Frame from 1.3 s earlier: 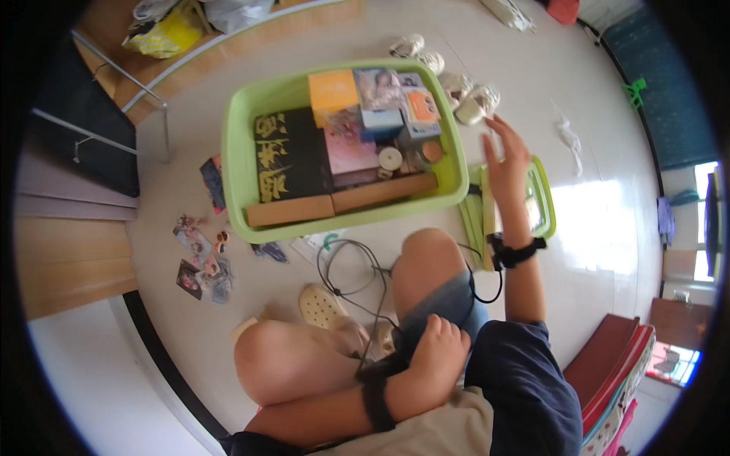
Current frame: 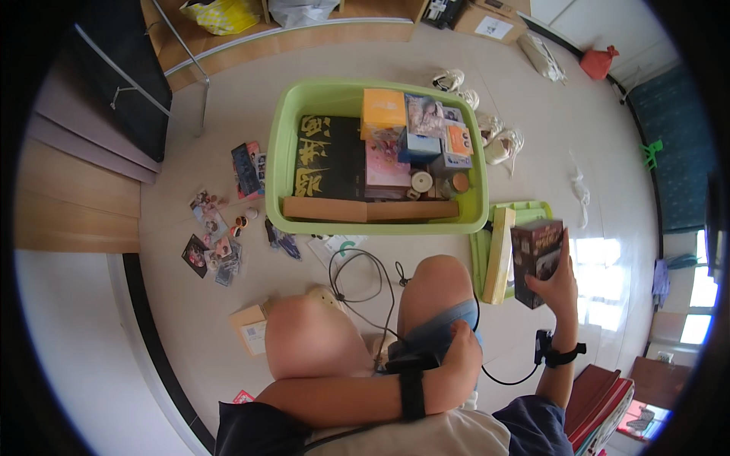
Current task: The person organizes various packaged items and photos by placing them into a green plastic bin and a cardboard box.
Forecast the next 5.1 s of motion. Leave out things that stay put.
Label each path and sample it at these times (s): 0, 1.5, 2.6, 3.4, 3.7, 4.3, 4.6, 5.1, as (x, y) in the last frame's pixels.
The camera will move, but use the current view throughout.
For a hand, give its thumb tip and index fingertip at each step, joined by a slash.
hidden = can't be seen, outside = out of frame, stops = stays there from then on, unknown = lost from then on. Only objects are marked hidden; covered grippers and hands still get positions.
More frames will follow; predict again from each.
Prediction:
dark illustrated box: (536, 260) (312, 158) (309, 141) stops
peach and white box: (251, 328) (251, 328) (251, 328) (246, 339) (251, 330) (326, 147) (352, 163) (371, 158)
illustrated card in clear sleeve: (257, 337) (257, 337) (257, 337) (238, 340) (252, 304) (353, 118) (364, 145) (348, 158)
left hand: (461, 359)/(463, 345) (465, 351)/(459, 335) (454, 374)/(453, 352) (419, 411)/(424, 393) (430, 397)/(432, 377) (446, 373)/(440, 355) (428, 382)/(420, 359) (445, 376)/(438, 355)
right hand: (535, 280)/(573, 231) (317, 197)/(308, 146) (287, 351)/(251, 347) (278, 363)/(236, 342) (257, 347)/(223, 314) (331, 157)/(359, 103) (342, 175)/(377, 123) (343, 185)/(363, 138)

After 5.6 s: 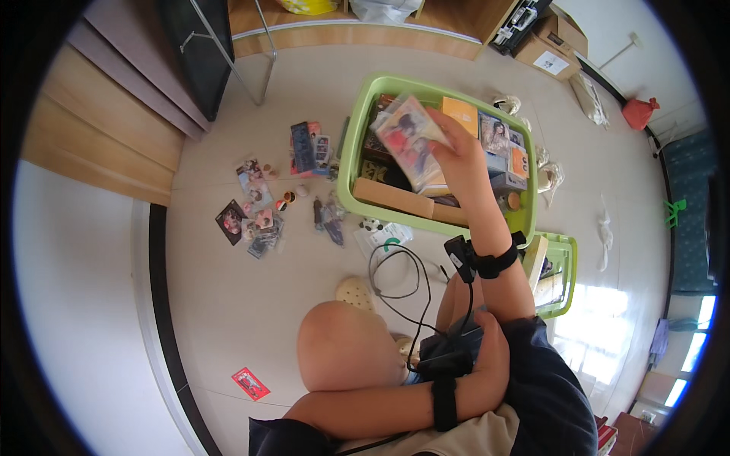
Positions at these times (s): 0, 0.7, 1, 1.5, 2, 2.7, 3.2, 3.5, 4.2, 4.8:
illustrated card in clear sleeve: (411, 139) (469, 216) (472, 215) hidden hidden hidden hidden (452, 222) (479, 231) (339, 252)
left hand: (484, 352)/(481, 333) (500, 362)/(497, 353) (501, 360)/(498, 350) (503, 361)/(499, 354) (514, 333)/(518, 323) (516, 315)/(522, 301) (514, 336)/(517, 319) (510, 350)/(509, 334) (486, 360)/(486, 343) (491, 361)/(496, 346)
right hand: (436, 147)/(432, 117) (492, 220)/(486, 209) (493, 214)/(488, 207) (477, 220)/(473, 224) (466, 224)/(463, 229) (453, 221)/(456, 230) (450, 216)/(454, 218) (470, 232)/(472, 226) (503, 241)/(499, 230) (363, 263)/(357, 250)

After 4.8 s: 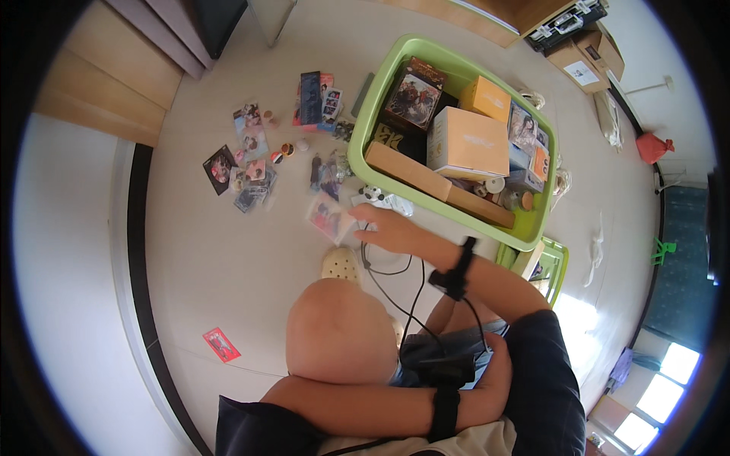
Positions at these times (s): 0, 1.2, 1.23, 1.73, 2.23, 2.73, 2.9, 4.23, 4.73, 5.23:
dark illustrated box: (414, 96) (414, 96) (414, 96) (414, 96) (414, 96) (423, 88) (431, 73) (480, 135) (476, 155) (476, 155)
peach and white box: (470, 144) (447, 149) (441, 151) (430, 160) (431, 155) (431, 155) (431, 155) (431, 155) (439, 132) (423, 81)
left hand: (478, 362)/(485, 347) (477, 357)/(488, 341) (476, 357)/(487, 341) (472, 355)/(480, 340) (484, 353)/(482, 337) (488, 346)/(482, 330) (489, 350)/(485, 334) (487, 358)/(484, 342) (480, 353)/(479, 339) (484, 339)/(480, 330)
right hand: (359, 235)/(353, 218) (468, 200)/(471, 112) (461, 201)/(463, 116) (457, 156)/(461, 115) (453, 94)/(415, 77) (452, 92)/(415, 66) (463, 92)/(442, 47) (481, 164)/(502, 132) (467, 171)/(463, 96) (441, 98)/(433, 50)

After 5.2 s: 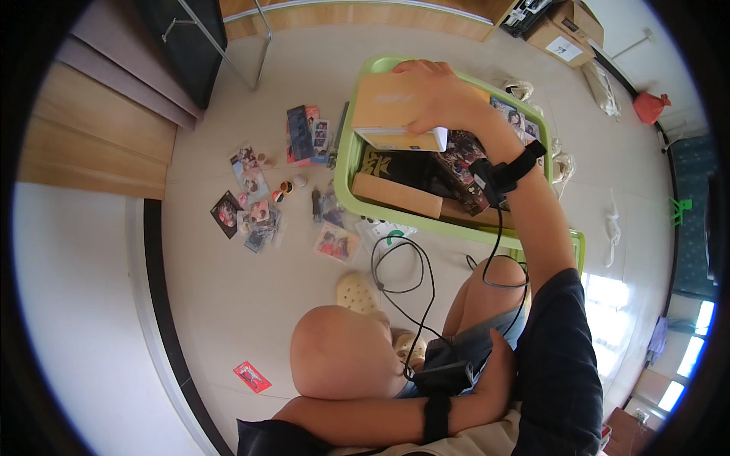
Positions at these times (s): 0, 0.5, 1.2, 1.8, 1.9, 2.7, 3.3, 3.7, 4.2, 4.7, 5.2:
dark illustrated box: (464, 169) (464, 169) (464, 169) (468, 168) (466, 169) (393, 156) (390, 145) (382, 164) stops
peach and white box: (399, 108) (415, 100) (414, 102) stops
left hand: (495, 351)/(490, 343) (497, 351)/(491, 345) (488, 357)/(482, 349) (497, 366)/(492, 355) (496, 369)/(491, 357) (494, 363)/(489, 349) (494, 357)/(486, 349) (494, 363)/(491, 352) (475, 372)/(471, 362) (478, 370)/(476, 357) (456, 375)/(456, 361)
right hand: (416, 125)/(398, 78) (436, 126)/(435, 90) (428, 124)/(428, 96) (475, 190)/(490, 150) (476, 194)/(489, 149) (419, 184)/(410, 150) (420, 175)/(415, 140) (403, 186)/(403, 166) (330, 323)/(324, 316) (358, 311)/(357, 307) (380, 265)/(376, 250)

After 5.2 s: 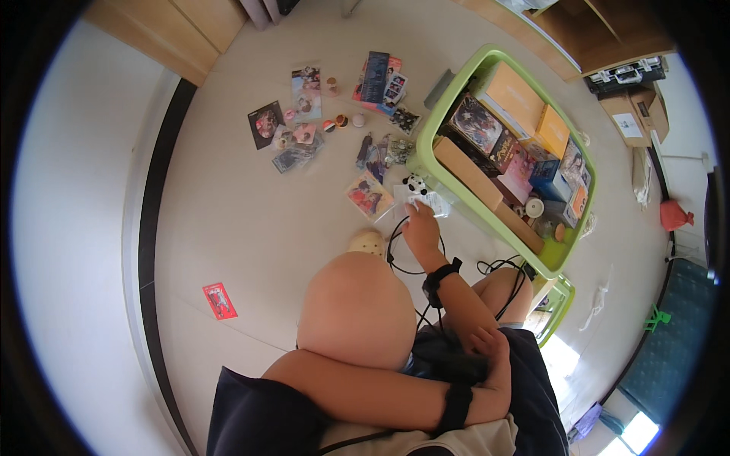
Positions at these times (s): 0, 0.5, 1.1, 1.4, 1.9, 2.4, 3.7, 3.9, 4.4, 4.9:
white pouch with green logo: (422, 203) (426, 207) (431, 221) (557, 173) (527, 174) (484, 123) (487, 135) stops
red picture card: (219, 301) (219, 301) (219, 301) (219, 301) (219, 301) (219, 301) (219, 301) (219, 301) (226, 282) (235, 261)
left hand: (462, 360)/(465, 346) (463, 355)/(463, 340) (489, 363)/(491, 350) (487, 366)/(492, 352) (491, 368)/(493, 356) (489, 362)/(495, 349) (462, 338)/(469, 311) (362, 317)/(347, 280) (210, 266)/(181, 266) (262, 280)/(243, 268)
right hand: (406, 228)/(407, 211) (430, 205)/(429, 188) (445, 229)/(447, 220) (562, 186)/(567, 176) (538, 179)/(542, 175) (499, 132)/(509, 107) (499, 163)/(494, 134) (523, 177)/(514, 154) (498, 220)/(496, 194) (490, 217)/(487, 191)

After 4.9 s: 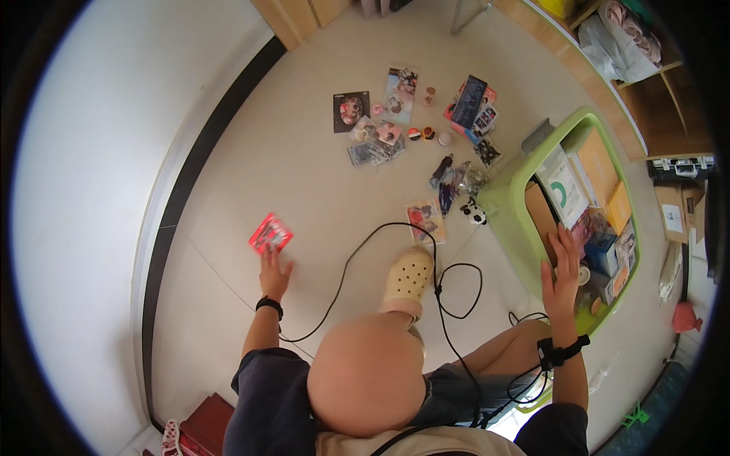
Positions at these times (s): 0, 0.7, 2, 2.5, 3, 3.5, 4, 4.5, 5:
red picture card: (270, 235) (358, 236) (425, 206) stops
dark purple wrapped figure standees: (447, 193) (447, 193) (452, 180) (460, 182) (443, 216) (404, 203) (384, 221) (385, 220) (428, 214)
blue-gray wrapped figure standee: (441, 171) (441, 171) (441, 171) (441, 171) (441, 171) (441, 171) (434, 180) (426, 190) (435, 210)
left hand: (290, 262)/(275, 244) (352, 239)/(359, 215) (457, 187)/(457, 163) (464, 190)/(463, 160) (445, 209)/(448, 203) (409, 194)/(423, 193) (394, 208)/(395, 210) (396, 208)/(400, 210) (429, 198)/(438, 198)
right hand: (550, 263)/(555, 238) (550, 257)/(558, 233) (544, 250)/(554, 225) (546, 249)/(559, 223) (470, 264)/(478, 233) (420, 224)/(423, 196) (432, 193)/(427, 171) (425, 198)/(429, 186) (429, 233)/(445, 191)

